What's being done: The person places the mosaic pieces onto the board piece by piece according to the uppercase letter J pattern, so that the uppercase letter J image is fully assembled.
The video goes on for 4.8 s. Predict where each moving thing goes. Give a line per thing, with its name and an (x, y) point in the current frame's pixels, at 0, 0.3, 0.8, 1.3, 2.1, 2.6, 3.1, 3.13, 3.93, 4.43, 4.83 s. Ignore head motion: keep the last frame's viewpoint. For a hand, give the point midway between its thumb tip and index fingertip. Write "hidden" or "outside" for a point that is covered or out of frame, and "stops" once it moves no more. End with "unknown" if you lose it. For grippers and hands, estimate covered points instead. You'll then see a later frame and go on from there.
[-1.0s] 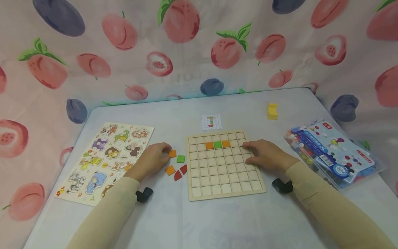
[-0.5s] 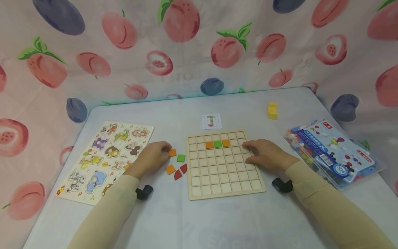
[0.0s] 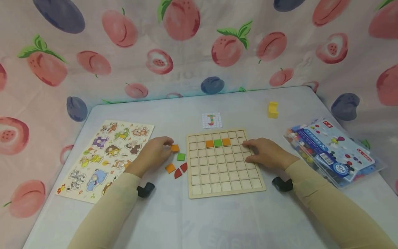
orange square mosaic tile: (175, 148) (179, 148) (185, 149) (192, 150) (202, 150) (206, 150) (211, 150) (211, 150) (214, 151) stops
left hand: (174, 147) (178, 146) (183, 148) (191, 148) (200, 148) (205, 148) (210, 148) (210, 148) (213, 148) stops

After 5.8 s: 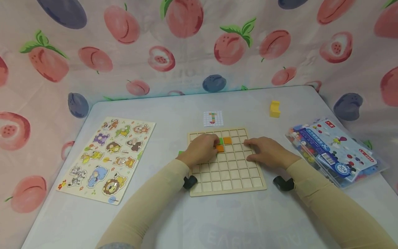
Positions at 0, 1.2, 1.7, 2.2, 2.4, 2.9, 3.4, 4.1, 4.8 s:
left hand: (219, 146) (217, 145) (207, 146) (195, 149) (191, 150) (185, 153) (182, 154) stops

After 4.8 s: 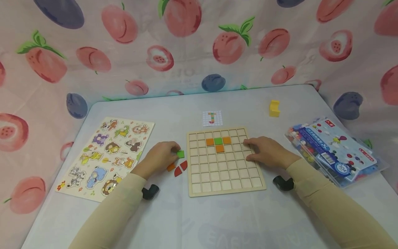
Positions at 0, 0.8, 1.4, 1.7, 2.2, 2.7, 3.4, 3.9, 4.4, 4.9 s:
green square mosaic tile: (180, 154) (186, 149) (197, 151) (201, 152) (207, 154) (212, 157) (216, 156) (218, 156) stops
left hand: (180, 154) (187, 149) (197, 149) (201, 151) (207, 153) (213, 154) (217, 153) (219, 153) stops

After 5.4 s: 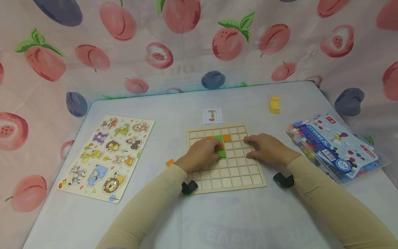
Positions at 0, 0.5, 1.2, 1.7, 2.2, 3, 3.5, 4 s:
left hand: (222, 153) (222, 153) (217, 150) (203, 148) (189, 149) (175, 153) (173, 157) (173, 157)

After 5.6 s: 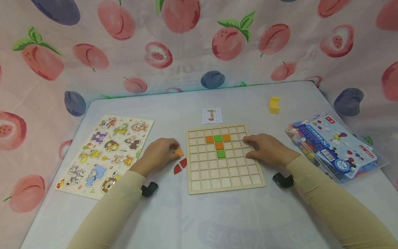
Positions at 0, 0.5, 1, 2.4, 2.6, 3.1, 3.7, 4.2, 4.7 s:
orange square mosaic tile: (178, 152) (180, 152) (179, 152) (191, 149) (195, 152) (204, 157) (211, 162) (216, 163) (219, 163)
left hand: (180, 152) (181, 152) (179, 152) (190, 149) (195, 151) (204, 156) (211, 161) (216, 162) (219, 162)

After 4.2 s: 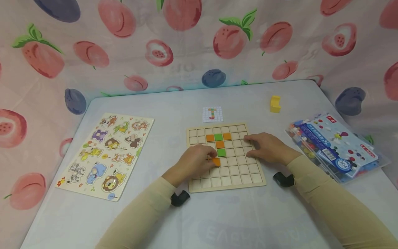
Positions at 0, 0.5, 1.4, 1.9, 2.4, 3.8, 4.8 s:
left hand: (217, 160) (219, 161) (221, 160) (222, 160) (222, 160) (195, 153) (186, 158)

